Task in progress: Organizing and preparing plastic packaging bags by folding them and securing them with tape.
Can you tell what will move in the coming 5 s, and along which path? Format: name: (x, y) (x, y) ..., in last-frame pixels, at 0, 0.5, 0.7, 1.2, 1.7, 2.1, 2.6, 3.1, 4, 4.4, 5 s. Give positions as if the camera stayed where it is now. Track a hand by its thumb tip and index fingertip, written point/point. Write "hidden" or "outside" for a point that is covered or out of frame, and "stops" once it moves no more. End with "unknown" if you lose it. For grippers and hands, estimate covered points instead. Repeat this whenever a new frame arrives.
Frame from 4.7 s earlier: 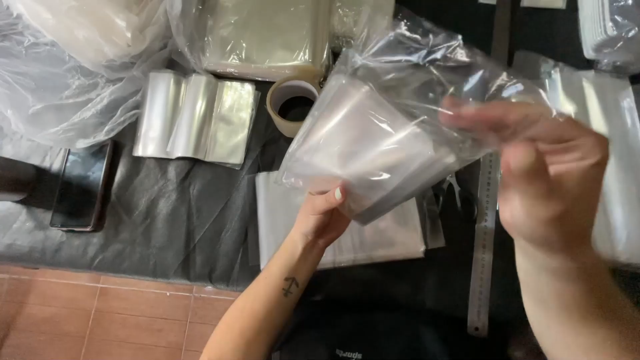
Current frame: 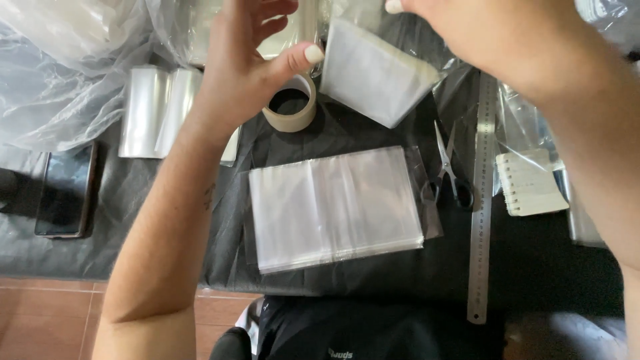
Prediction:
clear packet of folded plastic bags: (378, 72) (428, 80) (432, 78) (398, 167) (359, 215) (361, 214) (355, 217) (352, 218) (347, 220) stops
roll of packing tape: (289, 101) (289, 101) (289, 101) (289, 101) (289, 101) (289, 101) (289, 101) (289, 101) (289, 101) (282, 101) (374, 132)
left hand: (317, 50)/outside (379, 117)/(374, 91) (399, 117)/(402, 97) (373, 164)/(334, 184) (352, 222)/(349, 218) (326, 165)/(328, 161) (327, 167)/(326, 157) (318, 177)/(321, 177) (309, 211)/(304, 216) (296, 210)/(300, 209) (334, 152)/(330, 137)

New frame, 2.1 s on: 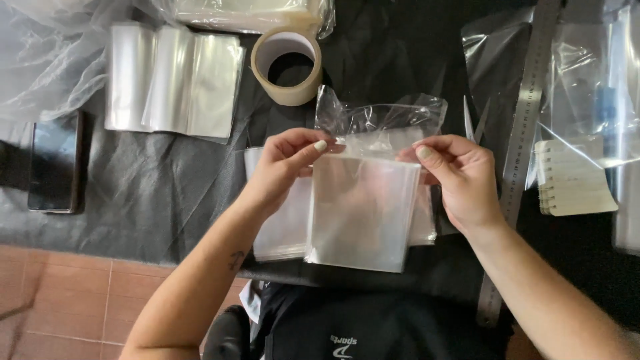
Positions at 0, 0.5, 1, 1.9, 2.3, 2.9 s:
clear packet of folded plastic bags: (364, 202) (358, 202) (353, 206) (348, 208) stops
roll of packing tape: (286, 66) (286, 66) (286, 66) (286, 66) (276, 66) (370, 125)
left hand: (327, 143)/(331, 137) (330, 144)/(329, 132) (317, 157)/(320, 157) (305, 196)/(300, 202) (284, 202)/(290, 199) (331, 135)/(326, 116)
right hand: (417, 146)/(416, 141) (411, 144)/(410, 137) (406, 169)/(411, 167) (400, 183)/(390, 180) (310, 89)/(303, 94) (371, 174)/(377, 161)

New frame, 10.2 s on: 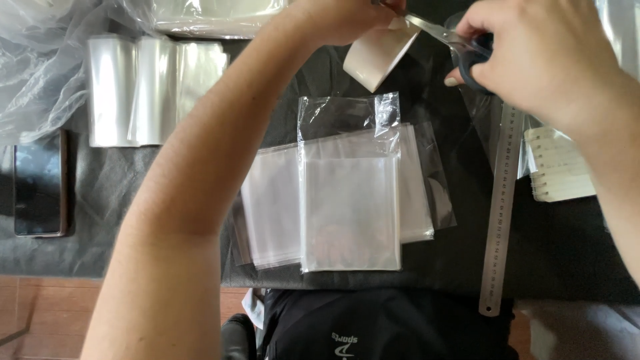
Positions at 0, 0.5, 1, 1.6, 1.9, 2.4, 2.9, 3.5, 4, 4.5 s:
roll of packing tape: (380, 54) (386, 48) (386, 50) (385, 55) (387, 51) (419, 37) stops
black-handled scissors: (455, 43) (446, 79) (442, 97) stops
small piece of clear tape: hidden hidden hidden hidden hidden hidden (365, 119) (446, 61) (430, 69) (437, 77)
left hand: (392, 15)/(402, 20) (384, 11)/(368, 10) (399, 11)/(384, 15) (392, 16)/(386, 18) (381, 15)/outside (283, 165)/(315, 93) (309, 200)/(351, 121) (298, 129)/(285, 96) (302, 124)/(303, 115) (298, 156)/(309, 153)
right hand: (452, 74)/(463, 47) (453, 119)/(454, 85) (399, 8)/(415, 5) (407, 11)/(410, 18) (391, 29)/outside (407, 36)/(406, 28) (375, 128)/(374, 108) (391, 127)/(444, 67) (399, 113)/(434, 69) (403, 149)/(436, 94)

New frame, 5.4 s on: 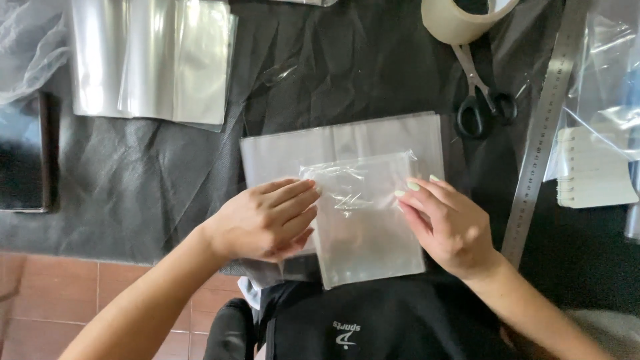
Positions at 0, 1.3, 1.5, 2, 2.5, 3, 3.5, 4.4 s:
clear packet of folded plastic bags: (365, 218) (379, 185) (378, 185) (373, 183) (370, 183) (369, 180) (383, 191) (379, 198)
small piece of clear tape: hidden hidden hidden hidden hidden hidden (473, 141) (372, 186)
flat stack of clear plastic bags: (320, 155) (341, 179) stops
left hand: (315, 233)/(316, 214) (358, 193)/(381, 142) (357, 198)/(383, 141) (362, 199)/(384, 147) (361, 198)/(389, 158) (351, 199)/(391, 141) (339, 189)/(389, 141) (348, 218)/(387, 134)
right hand: (400, 203)/(405, 184) (338, 223)/(402, 157) (337, 216)/(399, 155) (334, 214)/(394, 153) (332, 214)/(394, 153) (331, 216)/(398, 155) (403, 205)/(455, 158) (372, 184)/(371, 189)

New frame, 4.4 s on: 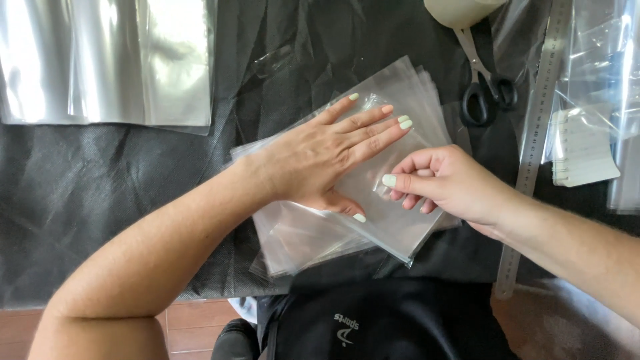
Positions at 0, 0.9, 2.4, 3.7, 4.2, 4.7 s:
clear packet of folded plastic bags: (385, 195) (386, 199) (390, 194) outside outside outside
left hand: (359, 221)/(404, 128) (366, 219)/(404, 136) (350, 170)/(336, 158) outside (460, 185)/(475, 170) (528, 221)/(556, 198)
right hand: (386, 182)/(383, 187) (382, 187)/(416, 189) (421, 209)/(442, 191) (494, 213)/(502, 204) (531, 181)/(539, 166) (609, 188)/(606, 179)

